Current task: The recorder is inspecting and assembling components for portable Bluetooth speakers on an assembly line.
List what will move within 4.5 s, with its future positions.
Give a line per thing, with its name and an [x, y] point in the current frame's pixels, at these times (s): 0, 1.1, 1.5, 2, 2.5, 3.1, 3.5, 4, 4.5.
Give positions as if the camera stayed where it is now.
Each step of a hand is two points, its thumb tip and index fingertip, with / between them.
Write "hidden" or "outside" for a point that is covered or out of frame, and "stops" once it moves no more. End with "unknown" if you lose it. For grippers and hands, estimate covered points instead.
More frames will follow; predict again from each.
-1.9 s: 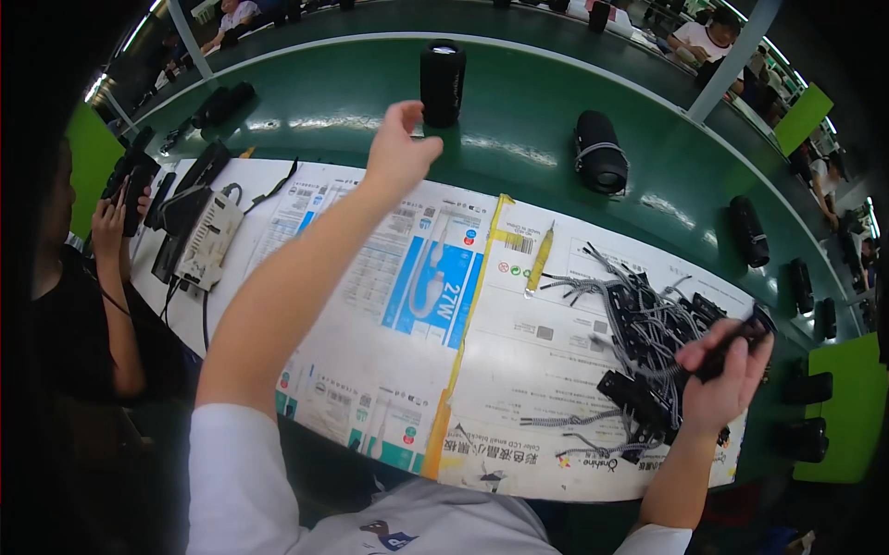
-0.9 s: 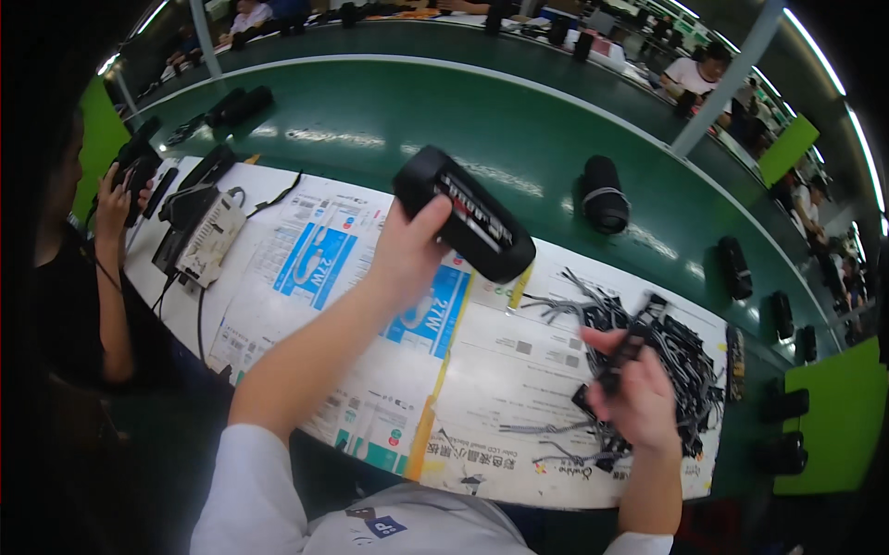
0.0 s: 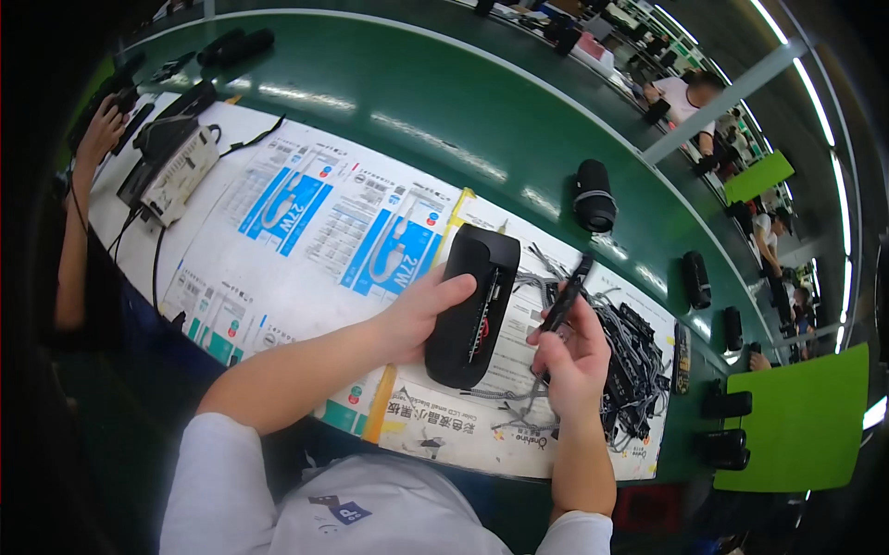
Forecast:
black button panel with braided cord: [565, 296] [492, 311] [494, 315] [484, 301] [481, 316] [473, 337] [471, 331] [475, 324] [468, 311]
left hand: [472, 278]/[495, 276] [458, 279]/[470, 242] [480, 308]/[462, 251] [475, 282]/[466, 251] [474, 288]/[489, 263] [493, 331]/[485, 262] [489, 321]/[477, 257] [493, 322]/[478, 255] [484, 287]/[465, 250]
right hand: [538, 335]/[564, 290] [479, 355]/[501, 314] [480, 356]/[497, 319] [491, 356]/[494, 329] [488, 355]/[511, 303] [473, 352]/[495, 292] [470, 347]/[494, 285] [478, 342]/[501, 282] [491, 375]/[504, 350]

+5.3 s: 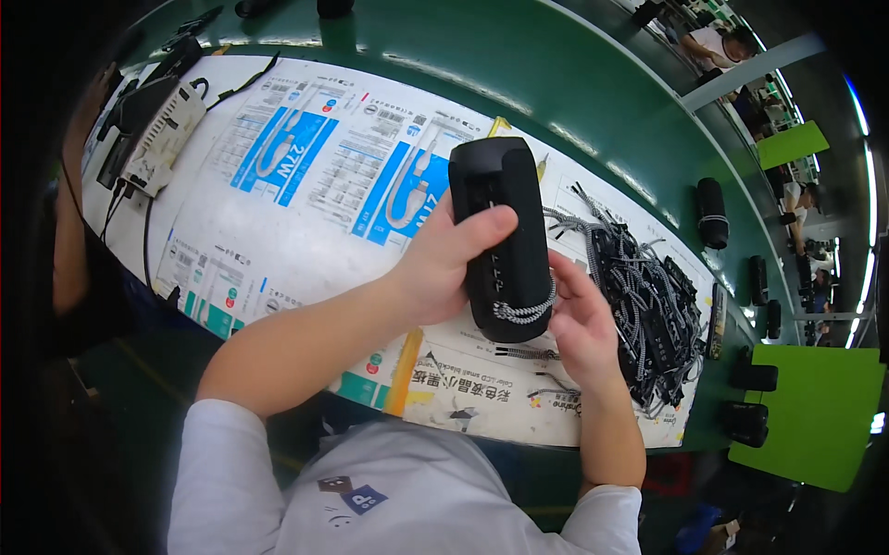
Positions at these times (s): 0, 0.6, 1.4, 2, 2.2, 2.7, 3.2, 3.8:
black cylindrical speaker: [501, 239] [547, 83] [585, 86] [674, 154] stops
black cylindrical speaker: [335, 7] [335, 7] [335, 7] [335, 7] [335, 7] [335, 7] outside [451, 28]
black button panel with braided cord: [493, 258] [560, 77] [581, 75] hidden hidden hidden hidden hidden
black button panel with braided cord: hidden hidden hidden hidden hidden hidden [666, 348] [721, 367]
left hand: [499, 207]/[529, 201] [467, 177]/[439, 129] [512, 223]/[510, 175] [479, 217]/[503, 188] [487, 214]/[510, 192] [488, 179]/[497, 159] [444, 8]/outside [427, 48]/outside
right hand: [548, 319]/[545, 253] [574, 94]/[558, 105] [572, 84]/[614, 104] [607, 207]/[608, 202] [601, 335]/[608, 320] [624, 364]/[639, 338] [648, 358]/[678, 322] [712, 357]/[738, 337]

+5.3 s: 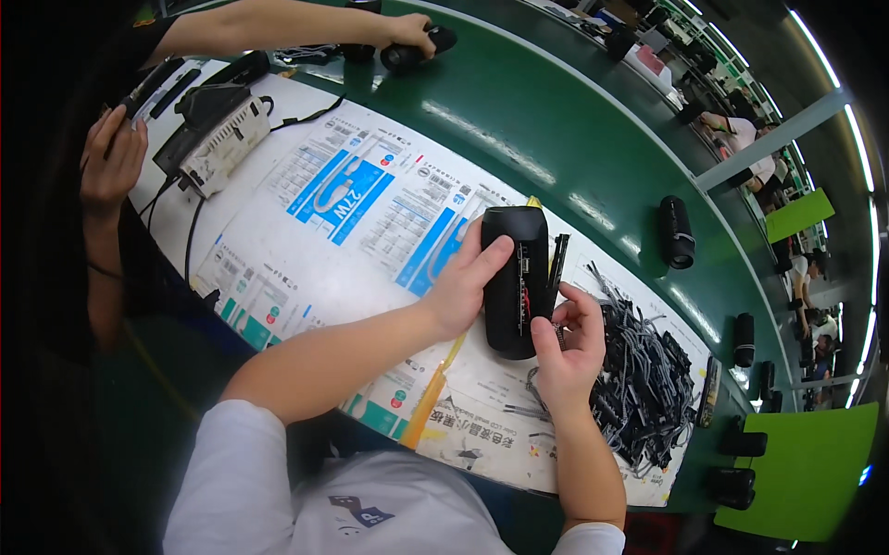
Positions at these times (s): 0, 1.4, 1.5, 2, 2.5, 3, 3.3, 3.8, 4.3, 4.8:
black cylindrical speaker: [515, 282] [494, 281] [493, 280] [495, 280] [508, 284] [516, 290] [514, 292] [484, 264] [513, 296] [488, 223]
black button panel with braided cord: [556, 276] [532, 281] [529, 279] [537, 281] hidden hidden hidden [518, 262] [527, 302] [538, 224]
left hand: [504, 236]/[516, 221] [525, 261]/[501, 220] [524, 258]/[501, 221] [530, 274]/[503, 211] [549, 295]/[513, 208] [549, 315]/[528, 214] [546, 312]/[528, 213] [511, 236]/[514, 208] [525, 282]/[539, 247] [517, 228]/[489, 173]
right hand: [532, 324]/[563, 288] [527, 337]/[547, 303] [525, 336]/[544, 303] [506, 338]/[538, 282] [524, 337]/[557, 290] [561, 323]/[557, 293] [557, 321]/[552, 291] [557, 338]/[562, 317] [554, 345]/[550, 308] [525, 258]/[523, 229]

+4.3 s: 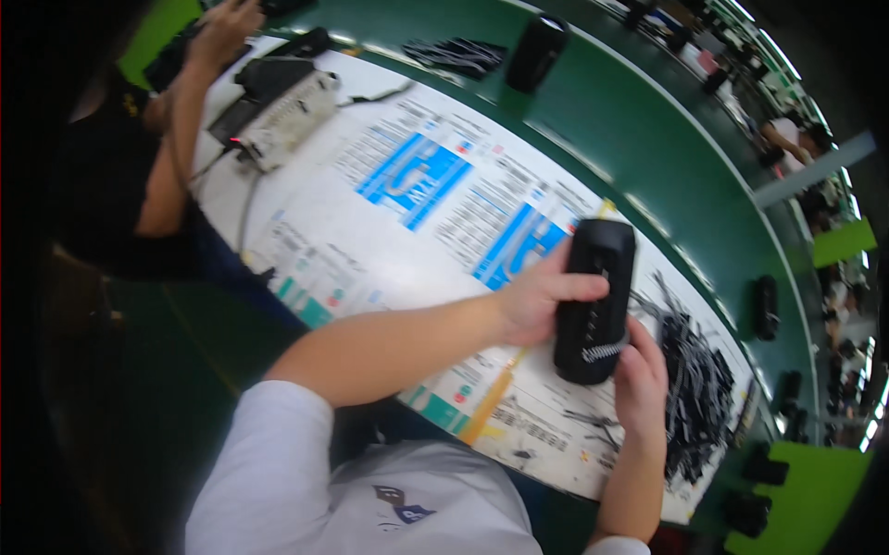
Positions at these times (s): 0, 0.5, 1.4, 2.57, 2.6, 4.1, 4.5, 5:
black cylindrical speaker: [594, 301] [596, 239] [686, 193] [753, 286] stops
black cylindrical speaker: [536, 53] [536, 53] [536, 53] [591, 208] [593, 220] [555, 227] [555, 221] [562, 236]
black button panel with braided cord: [597, 305] [614, 228] hidden hidden hidden hidden hidden hidden
black button panel with braided cord: hidden hidden hidden hidden hidden [551, 354] [656, 323] [598, 252]
left hand: [600, 286]/[613, 251] [597, 231]/[567, 171] [609, 278]/[613, 252] [597, 266]/[581, 190] [596, 279]/[590, 205] [564, 201]/[586, 208] [565, 196]/[582, 200] [569, 221]/[575, 206]
right hand: [619, 351]/[616, 314] [601, 262]/[596, 231] [675, 182]/[693, 200] [614, 169]/[640, 153] [604, 184]/[629, 167] [532, 392]/[572, 364] [630, 368]/[651, 335] [580, 296]/[606, 258]

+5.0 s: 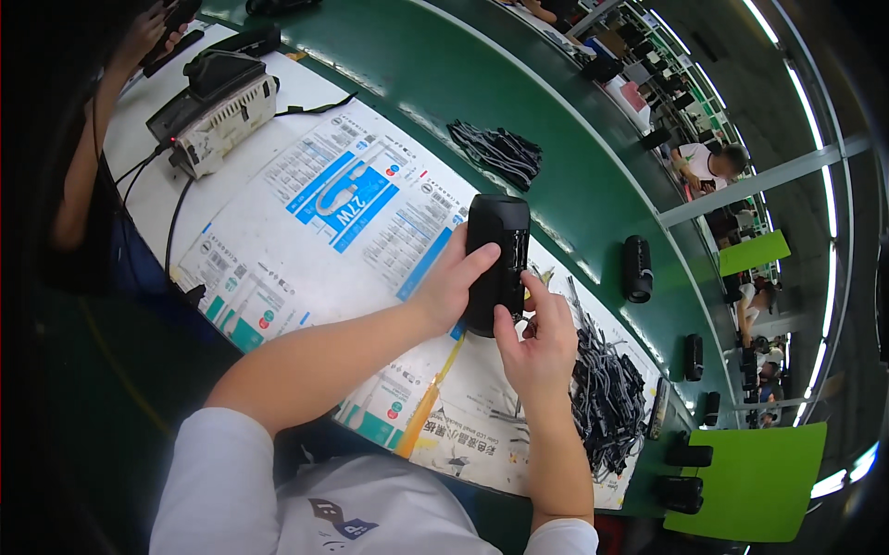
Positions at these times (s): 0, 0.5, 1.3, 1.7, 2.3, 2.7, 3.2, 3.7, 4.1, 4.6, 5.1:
black cylindrical speaker: [496, 265] [495, 265] [496, 269] [489, 265] [487, 265] [480, 268] [482, 261] [476, 260] [466, 246] [496, 246] [540, 160]
black button panel with braided cord: [518, 275] [519, 276] [516, 275] [506, 275] [484, 260] [480, 269] [485, 263] [477, 259] [462, 241] [522, 191] [558, 163]
bunch of black panels with braided cords: [496, 151] [496, 151] [496, 151] [496, 151] [496, 151] [496, 151] [559, 204] [594, 232] [636, 396] [621, 423] [604, 410]
left hand: [494, 247]/[498, 232] [510, 265]/[496, 235] [514, 262]/[504, 237] [504, 255]/[495, 231] [479, 232]/[515, 250] [483, 254]/[492, 244] [486, 242]/[495, 236] [477, 239]/[496, 237] [461, 219]/[490, 230] [525, 255]/[512, 207] [570, 160]/[541, 139]
right hand: [501, 314]/[525, 280] [498, 310]/[522, 277] [511, 315]/[521, 280] [485, 313]/[510, 268] [543, 297]/[546, 289] [514, 313]/[519, 261] [559, 238]/[569, 181] [591, 248]/[599, 227] [614, 410]/[618, 381] [605, 411]/[621, 396] [576, 435]/[596, 405]

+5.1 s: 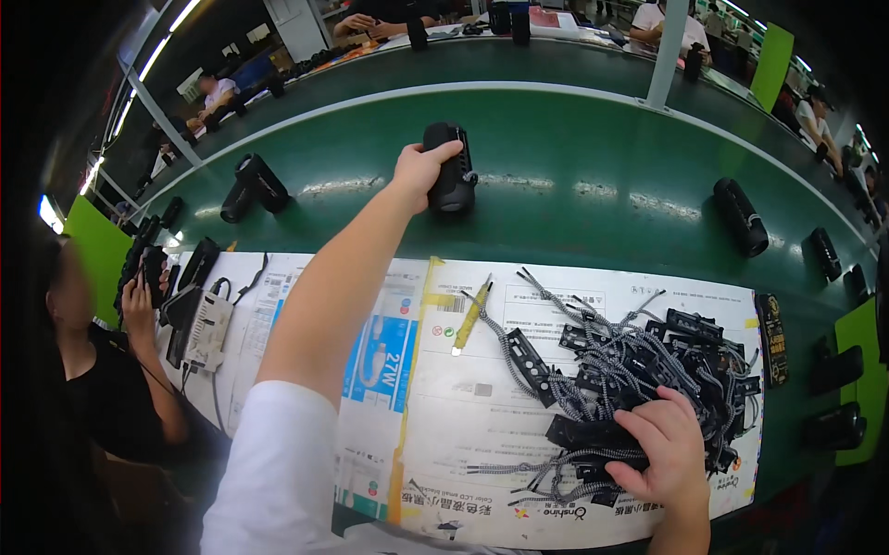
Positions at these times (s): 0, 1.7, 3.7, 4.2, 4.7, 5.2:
black cylindrical speaker: [447, 168] [526, 231] stops
black cylindrical speaker: [263, 183] [263, 183] [263, 183] [263, 183] [263, 183] [374, 162]
black button panel with braided cord: hidden [731, 429] [767, 352] [752, 375] [783, 402] [744, 441]
right hand: [608, 466]/[623, 418] [738, 428]/[728, 405] [768, 395]/[762, 337] [761, 398]/[743, 345] [762, 447]/[770, 371] [722, 468]/[725, 421]

